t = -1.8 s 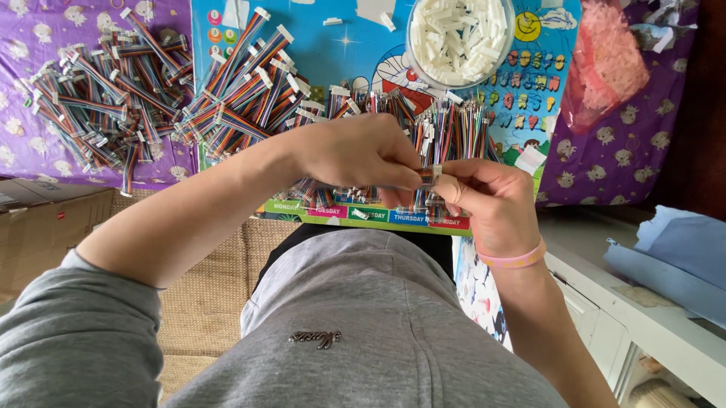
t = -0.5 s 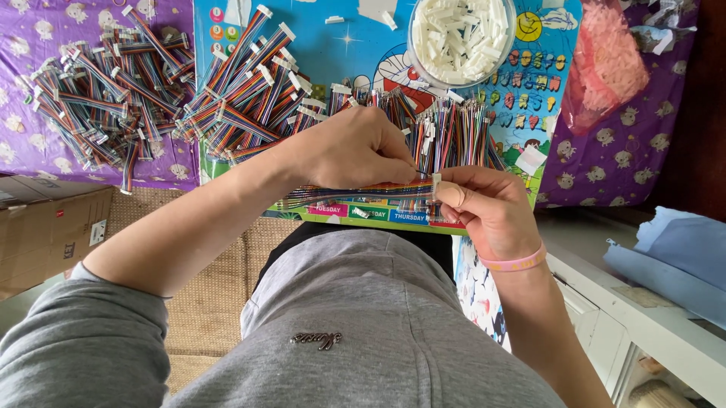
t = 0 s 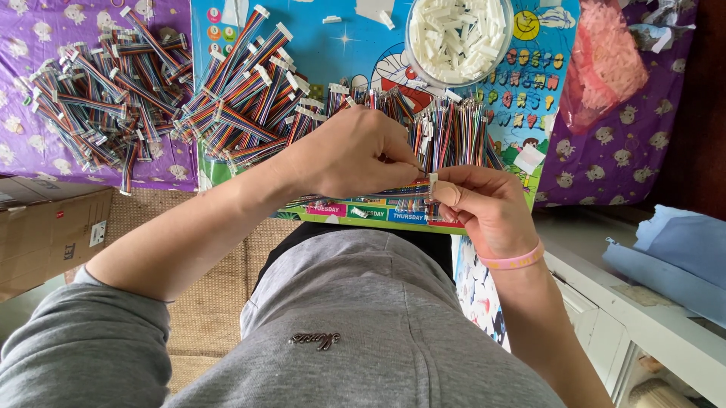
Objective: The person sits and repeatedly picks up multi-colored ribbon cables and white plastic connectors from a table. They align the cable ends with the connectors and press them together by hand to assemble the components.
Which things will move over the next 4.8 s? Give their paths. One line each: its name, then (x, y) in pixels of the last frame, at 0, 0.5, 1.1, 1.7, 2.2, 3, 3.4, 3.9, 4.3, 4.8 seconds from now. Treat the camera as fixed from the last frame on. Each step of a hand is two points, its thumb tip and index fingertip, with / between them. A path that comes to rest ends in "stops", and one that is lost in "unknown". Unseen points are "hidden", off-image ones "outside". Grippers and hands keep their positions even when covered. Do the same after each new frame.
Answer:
white plastic connector: (433, 181) (434, 180) (427, 182) (428, 175) (428, 169) (418, 172) hidden hidden hidden hidden
bunch of ribbon cables with white connectors: (247, 100) (247, 100) (247, 100) (247, 100) (247, 100) (247, 100) (247, 100) (238, 98) (223, 90) (228, 79)
left hand: (411, 167)/(409, 190) (414, 175)/(408, 200) (411, 183)/(399, 203) (413, 176)/(399, 194) (416, 173)/(408, 194) (403, 164)/(395, 183) (316, 122)/(315, 118) (301, 144)/(276, 85) (312, 143)/(279, 81) (324, 146)/(269, 77)
right hand: (439, 190)/(435, 179) (438, 190)/(436, 178) (426, 189)/(427, 186) (425, 185)/(427, 177) (428, 178)/(429, 169) (418, 177)/(419, 170) (394, 184)/(389, 186) (357, 182)/(351, 171) (435, 75)/(431, 82) (426, 54)/(438, 33)

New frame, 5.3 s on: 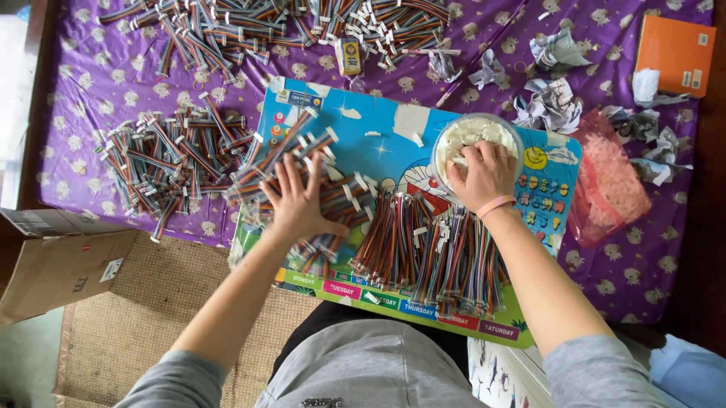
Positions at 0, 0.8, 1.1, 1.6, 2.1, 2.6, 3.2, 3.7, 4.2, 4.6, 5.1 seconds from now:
bunch of ribbon cables with white connectors: (297, 187) (260, 154) (262, 148) (180, 128) (175, 132) hidden hidden hidden hidden hidden hidden
handful of white plastic connectors: hidden hidden hidden (473, 147) (474, 150) (499, 145) (497, 171) (525, 284) (502, 296) (490, 331) (469, 337)
bundle of bare-ended ribbon cables: (429, 252) (429, 252) (429, 252) (429, 252) (429, 252) (429, 252) (401, 234) (415, 248) (418, 262) (413, 276) (413, 276)
multi-colored ribbon cable: hidden hidden hidden hidden hidden hidden hidden (489, 249) (503, 257) (468, 263) (450, 241)
left hand: (349, 239)/(315, 154) (303, 171)/(260, 114) (289, 163)/(243, 109) (200, 132)/(136, 100) (198, 142)/(150, 112) (371, 248)/(362, 230) (448, 306)/(475, 273) (413, 301)/(446, 286) (425, 298)/(426, 274) (467, 278)/(462, 288) (455, 290)/(443, 303)
right hand: (453, 168)/(464, 158) (454, 166)/(462, 153) (456, 166)/(464, 153) (451, 165)/(466, 139) (460, 153)/(459, 146) (491, 124)/(489, 136) (499, 137)/(490, 136) (522, 249)/(503, 262) (501, 291)/(500, 293) (469, 296)/(468, 306) (445, 301)/(443, 307)

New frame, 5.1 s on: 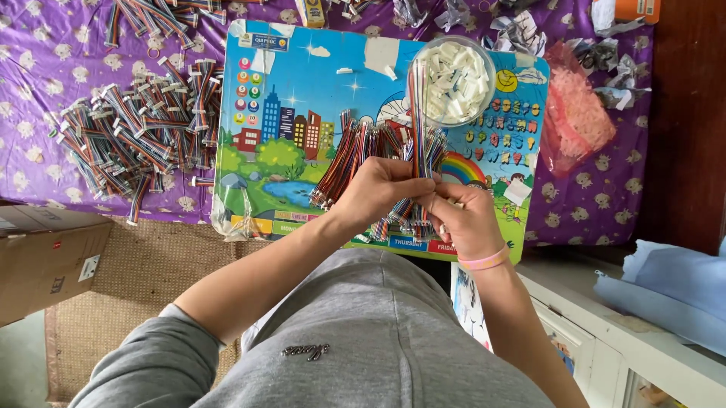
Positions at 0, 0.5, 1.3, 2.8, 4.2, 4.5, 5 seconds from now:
handful of white plastic connectors: (447, 229) (442, 233) (452, 205) (439, 212) (453, 217) (446, 209) (451, 215)
multi-colored ribbon cable: (420, 136) (406, 138) (386, 208) (365, 207) (340, 207) (341, 217) (344, 213)
white plastic connector: hidden hidden hidden (411, 175) (409, 193) stops
left hand: (429, 181)/(419, 197) (421, 143)/(425, 157) (427, 185)/(425, 192) (405, 187)/(407, 190) (394, 202)/(394, 208) (394, 199)/(391, 212) (388, 191)/(387, 201)
right hand: (422, 200)/(421, 206) (415, 205)/(411, 208) (428, 157)/(422, 162) (415, 187)/(402, 165) (416, 200)/(410, 189) stops

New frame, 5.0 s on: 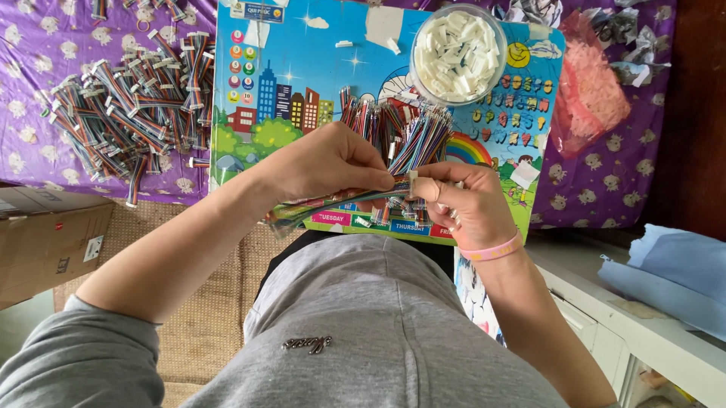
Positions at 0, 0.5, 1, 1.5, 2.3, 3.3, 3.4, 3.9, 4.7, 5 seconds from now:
handful of white plastic connectors: (454, 204) (443, 191) (439, 194) (430, 200) (455, 200) (435, 220) (436, 223) (439, 237) (446, 189) (447, 195)
multi-colored ribbon cable: (340, 202) (342, 196) (346, 185) (341, 187) (268, 128) stops
white plastic connector: (413, 182) (407, 185) (407, 173) (399, 172) (298, 99) stops
multi-colored ribbon cable: hidden hidden hidden hidden (437, 167) (422, 124) (417, 122) (386, 148) (373, 199) (373, 197)
left hand: (387, 179)/(386, 190) (391, 184)/(387, 203) (390, 177)/(374, 196) (390, 175)/(378, 195) (411, 203)/(397, 187) (421, 183)/(415, 202) (422, 171)/(418, 188) (386, 86)/(404, 84) (418, 165)/(417, 181) (421, 162)/(419, 179)
right hand: (415, 186)/(412, 177) (407, 192)/(407, 181) (407, 180)/(408, 171) (399, 181)/(399, 170) (441, 168)/(436, 180) (416, 195)/(422, 211) (409, 198)/(419, 217) (403, 217)/(416, 238) (425, 142)/(418, 152) (424, 142)/(414, 155)

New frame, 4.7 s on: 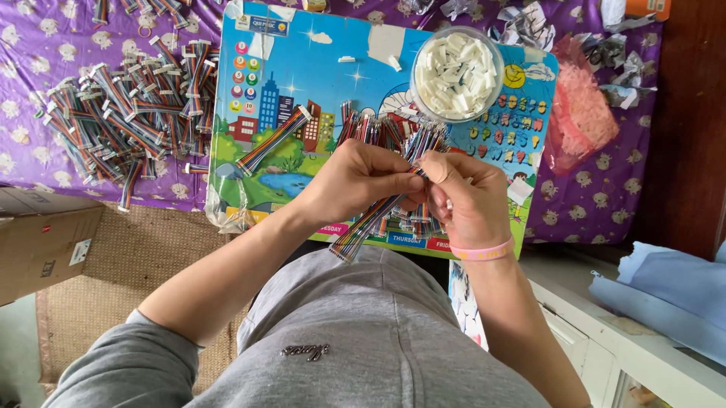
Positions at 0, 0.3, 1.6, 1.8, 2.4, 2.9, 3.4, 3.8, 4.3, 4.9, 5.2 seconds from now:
handful of white plastic connectors: (449, 205) (449, 211) (432, 213) (439, 210) (449, 216) (453, 215) (453, 210) (456, 211) (453, 205) (456, 205) (455, 212)
multi-colored ribbon cable: (378, 213) (379, 211) (358, 209) (351, 210) (339, 206) (339, 205) (343, 207) (345, 206) (344, 209) (348, 218) (343, 222)
white plastic connector: hidden hidden (408, 183) (412, 194) (411, 198) (410, 198) (412, 198) (412, 202) (412, 194) (415, 196) (411, 209)
left hand: (424, 182)/(422, 198) (427, 180)/(424, 195) (398, 196)/(400, 205) (398, 203)/(401, 210) (393, 208)/(393, 212) (390, 210)/(392, 215) (392, 210)/(395, 213) (394, 211)/(396, 214) (394, 207)/(394, 216) (403, 206)/(407, 223) (389, 213)/(390, 224)
right hand: (429, 159)/(423, 169) (428, 159)/(419, 171) (412, 194)/(409, 175) (412, 203)/(405, 185) (421, 206)/(410, 186) (421, 206)/(409, 187) (418, 206)/(411, 192) (417, 208)/(412, 195) (412, 203)/(413, 191) (414, 202)/(415, 193) (410, 214)/(410, 206)

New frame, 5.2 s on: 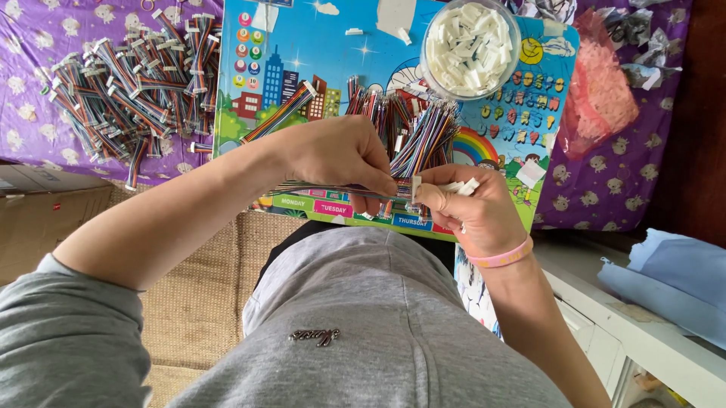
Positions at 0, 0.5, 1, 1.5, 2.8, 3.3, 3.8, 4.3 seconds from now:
handful of white plastic connectors: (463, 190) (456, 186) (450, 181) (491, 185) (447, 214) (447, 217) (470, 196) (453, 186)
multi-colored ribbon cable: (340, 189) (344, 191) (347, 180) (286, 128) stops
white plastic connector: (416, 186) (413, 176) (411, 165) (327, 97) stops
multi-colored ribbon cable: hidden hidden hidden hidden (427, 109) (390, 138) (378, 194) (376, 175)
left hand: (393, 190)/(394, 202) (405, 180)/(403, 200) (398, 174)/(387, 196) (397, 162)/(385, 160) (433, 164)/(426, 185) (386, 66)/(405, 67) (433, 167)/(432, 180) (405, 137)/(406, 155)
right hand: (415, 193)/(416, 184) (412, 182)/(413, 176) (406, 170)/(408, 164) (498, 142)/(470, 150) (416, 195)/(419, 212) (397, 211)/(435, 239) (441, 139)/(442, 182) (456, 149)/(425, 138)

